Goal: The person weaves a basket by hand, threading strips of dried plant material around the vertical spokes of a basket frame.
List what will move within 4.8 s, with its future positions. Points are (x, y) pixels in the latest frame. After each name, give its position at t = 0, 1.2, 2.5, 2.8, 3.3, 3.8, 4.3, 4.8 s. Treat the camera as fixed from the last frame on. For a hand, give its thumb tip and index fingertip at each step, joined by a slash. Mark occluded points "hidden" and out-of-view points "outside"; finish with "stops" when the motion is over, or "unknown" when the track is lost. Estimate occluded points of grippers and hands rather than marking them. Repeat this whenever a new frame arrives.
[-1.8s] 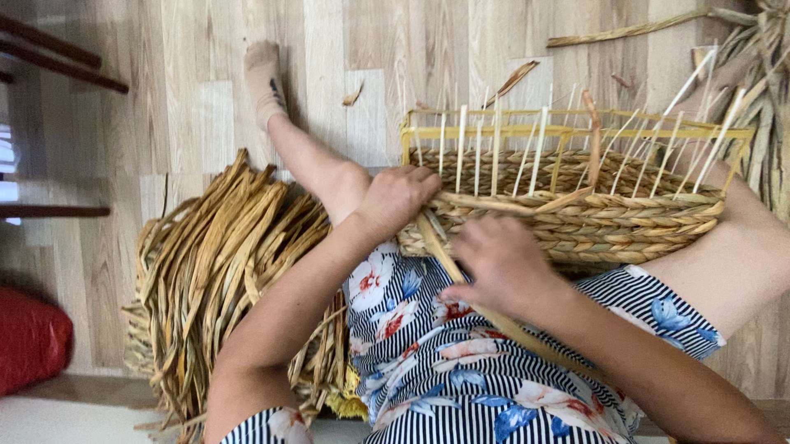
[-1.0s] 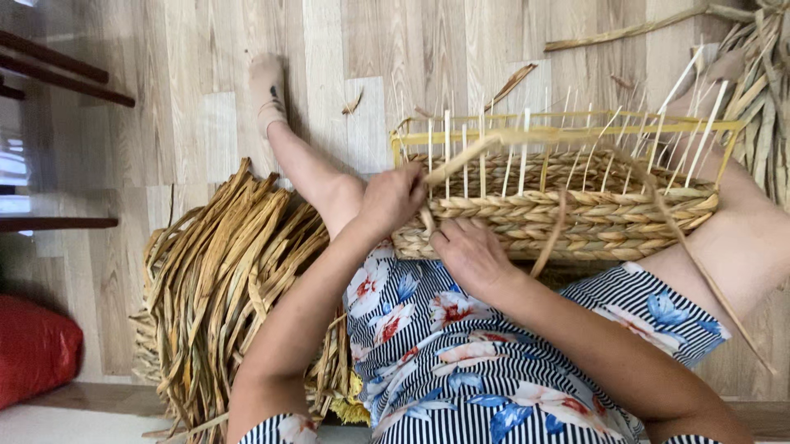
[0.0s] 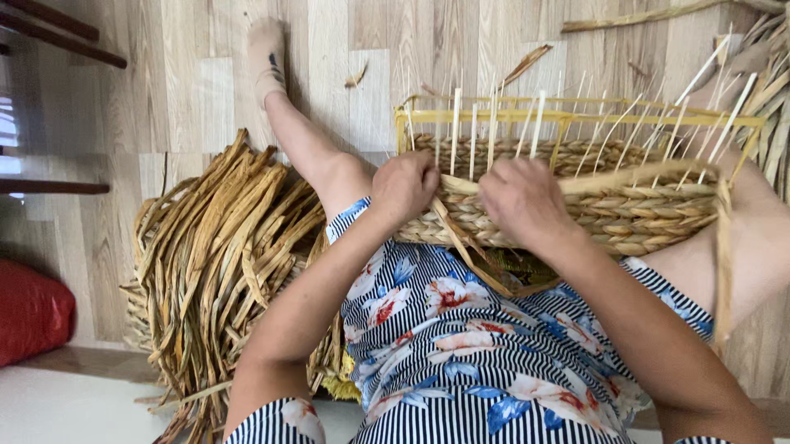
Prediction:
woven basket with yellow frame: (570, 191) (562, 200) (553, 199) (559, 200) (556, 198) (551, 194) (555, 196) (548, 198)
long dried plant strip: (630, 176) (728, 320) hidden (613, 148) (618, 116) (623, 183) (662, 221) (653, 231)
short dried plant strip: (494, 281) (516, 162) hidden hidden (489, 220) (498, 246) (513, 255) (477, 215)
left hand: (432, 170)/(427, 172) (438, 186)/(432, 183) (448, 184)/(451, 179) (463, 179)/(459, 176) (455, 181)/(452, 182) (451, 183)/(452, 178) (462, 171)/(465, 154) (457, 183)/(462, 174)
right hand: (479, 188)/(490, 193) (457, 174)/(457, 173) (485, 225)/(492, 203) (470, 183)/(475, 185) (474, 187)/(469, 190) (482, 198)/(477, 198) (507, 203)/(512, 198) (484, 238)/(495, 214)

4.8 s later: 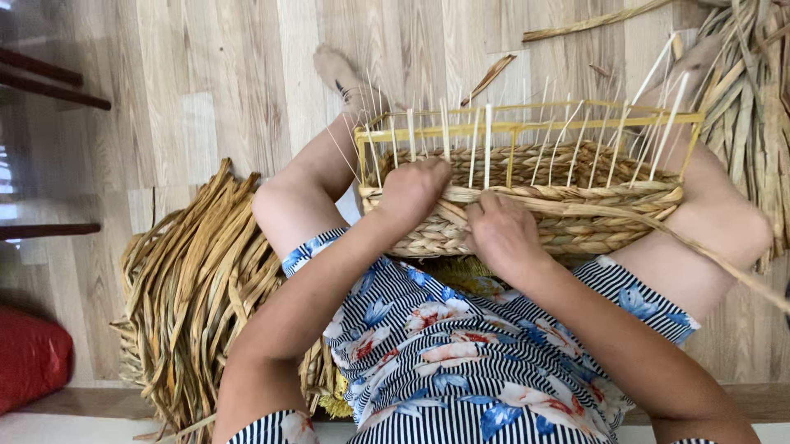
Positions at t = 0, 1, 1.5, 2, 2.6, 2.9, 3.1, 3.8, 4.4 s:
long dried plant strip: (630, 216) (638, 287) (674, 311) (647, 231) (620, 149) (643, 183) (655, 198) (682, 229) (679, 267)
short dried plant strip: (457, 213) (533, 118) hidden hidden (509, 237) (515, 258) (512, 262) (519, 204) (526, 153)
left hand: (435, 183)/(440, 174) (444, 183)/(438, 179) (454, 174)/(443, 190) (469, 196)/(473, 177) (464, 184)/(457, 185) (468, 182)/(466, 180) (469, 180)/(460, 182) (483, 192)/(490, 179) (480, 178)/(476, 189)
right hand: (466, 236)/(474, 211) (479, 185)/(469, 192) (483, 189)/(486, 184) (499, 206)/(511, 201) (485, 188)/(482, 196) (516, 189)/(512, 183) (513, 190)/(520, 183) (503, 191)/(508, 190) (499, 187)/(497, 191)

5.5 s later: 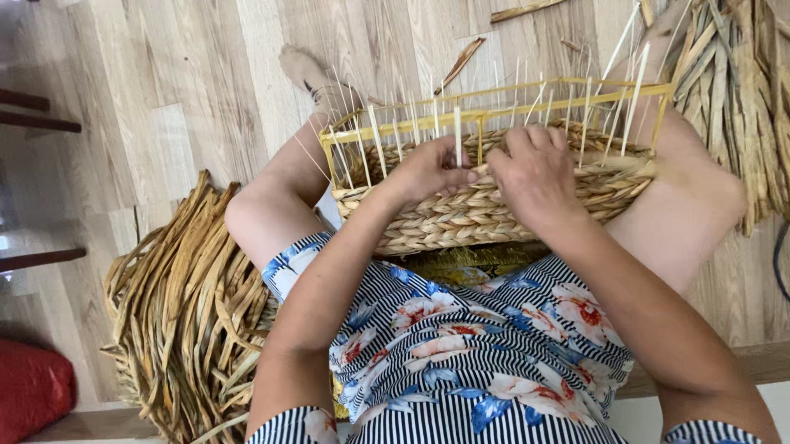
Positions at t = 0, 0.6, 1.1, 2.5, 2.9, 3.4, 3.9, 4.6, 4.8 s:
woven basket with yellow frame: (494, 179) (495, 176) (493, 174) (485, 179) (447, 193) (461, 198) (459, 195) (463, 203) (467, 199)
long dried plant strip: hidden (550, 99) (451, 96) (512, 144) (459, 163) (421, 143) (437, 156) (581, 192) (610, 197)
short dried plant strip: hidden (510, 208) (479, 247) stops
left hand: (473, 178)/(464, 170) (471, 166)/(472, 162) (472, 171)/(466, 171) (476, 153)/(467, 163) (434, 178)/(422, 187) (437, 186)/(435, 185) (437, 189)/(435, 196) (425, 168)/(423, 164) (457, 185)/(457, 181)
right hand: (492, 169)/(502, 167) (496, 151)/(494, 151) (488, 144)/(484, 138) (637, 159)/(655, 149) (573, 192)/(597, 172) (469, 185)/(480, 172) (476, 190)/(489, 189) (607, 185)/(623, 179) (631, 188)/(646, 180)

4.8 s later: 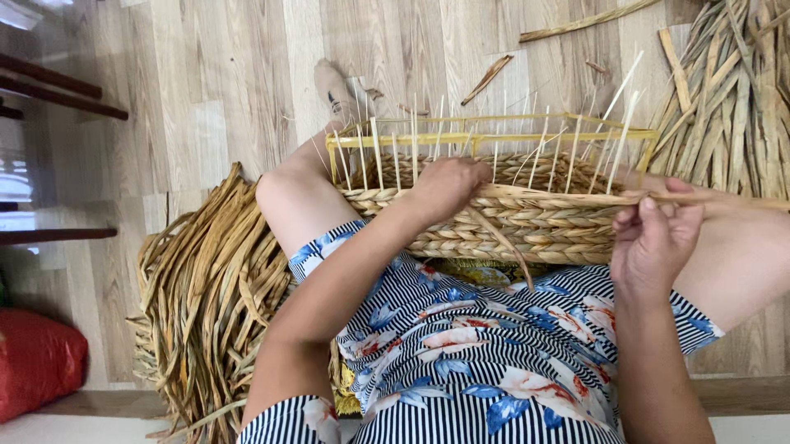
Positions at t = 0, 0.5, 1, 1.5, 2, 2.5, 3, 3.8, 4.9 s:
long dried plant strip: (630, 200) (615, 185) (511, 220) (518, 266) (515, 272) (526, 278) stops
short dried plant strip: (504, 242) (524, 204) (546, 165) (510, 164) hidden hidden hidden hidden hidden
dried plant strip with reddish tip: hidden hidden hidden hidden hidden hidden (215, 200) (520, 230) (660, 290)
left hand: (477, 184)/(477, 180) (477, 203)/(486, 190) (487, 181)/(488, 178) (484, 185)/(487, 177) (485, 192)/(479, 189) (188, 186)/(194, 181) (241, 220)/(223, 207) (359, 191)/(364, 179) (491, 242)/(491, 226)
right hand: (648, 198)/(663, 191) (523, 202)/(524, 194) (538, 257)/(540, 260) (496, 193)/(495, 188) (514, 203)/(521, 193) (529, 202)/(550, 205) (488, 218)/(487, 212) (718, 254)/(712, 260) (529, 248)/(522, 228)

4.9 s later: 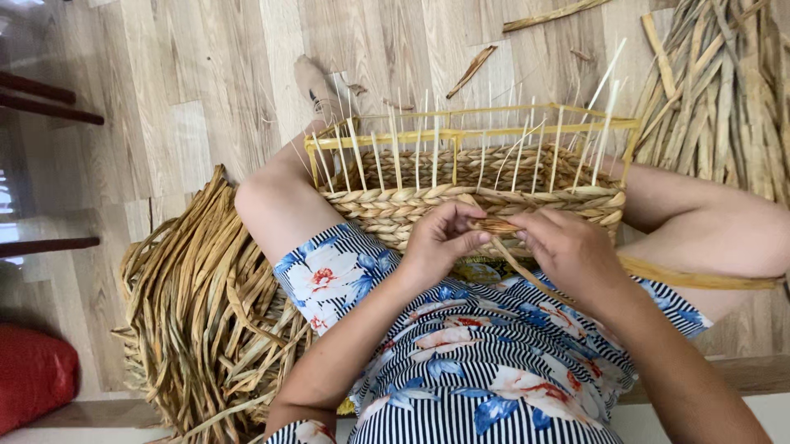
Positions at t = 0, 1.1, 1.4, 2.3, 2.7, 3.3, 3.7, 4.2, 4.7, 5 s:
long dried plant strip: (531, 277) (517, 272) (488, 227) (580, 156) (577, 191) (652, 200) (667, 205) (624, 286) (546, 242) (522, 217)
dried plant strip with reddish tip: (654, 274) (657, 220) (648, 218) (662, 289) (688, 310) (650, 262) (630, 196) (644, 211) (683, 303) (657, 281)
left hand: (483, 235)/(482, 218) (466, 186)/(466, 187) (473, 182)/(486, 176) (486, 185)/(491, 181) (491, 179)/(479, 189) (488, 198)/(505, 180) (503, 181)/(495, 181) (507, 186)/(505, 183) (508, 180)/(496, 174) (507, 183)/(509, 180)
right hand: (521, 239)/(513, 220) (484, 193)/(490, 195) (491, 254)/(507, 239) (503, 200)/(502, 202) (549, 213)/(546, 210) (530, 205)/(540, 208) (507, 197)/(507, 192) (515, 204)/(506, 201) (521, 208)/(540, 213) (535, 236)/(540, 220)

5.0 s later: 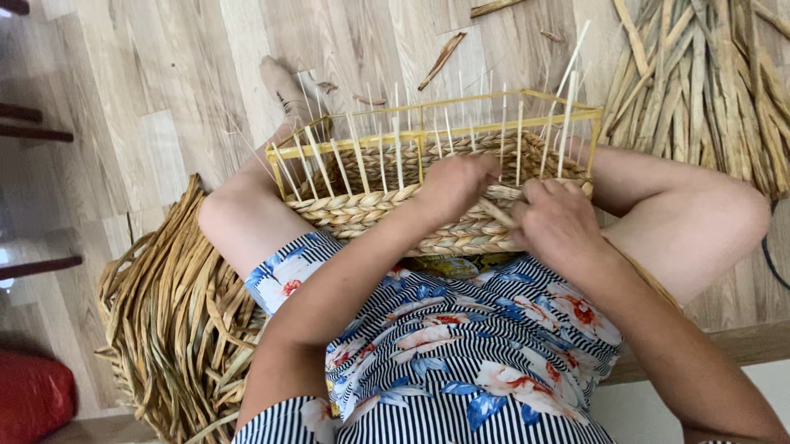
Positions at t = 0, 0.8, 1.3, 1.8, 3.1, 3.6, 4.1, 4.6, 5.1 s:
long dried plant strip: (500, 216) (597, 232) (673, 244) (643, 194) (560, 270) (529, 202) (611, 167) (553, 153) (664, 184)
dried plant strip with reddish tip: (642, 274) (588, 258) (556, 249) hidden (665, 254) (666, 263) (671, 281) (665, 274) (556, 214)
left hand: (486, 179)/(489, 175) (500, 184)/(500, 181) (507, 173)/(497, 161) (509, 197)/(510, 187) (513, 171)/(500, 177) (519, 171)/(522, 174) (527, 183)/(519, 180) (520, 174)/(518, 174) (527, 174)/(520, 179)
right hand: (516, 233)/(520, 217) (503, 206)/(502, 202) (540, 194)/(552, 188) (527, 184)/(532, 184) (539, 194)/(550, 193) (547, 213)/(551, 202) (539, 170)/(537, 161) (538, 176)/(543, 184) (567, 188)/(577, 185)

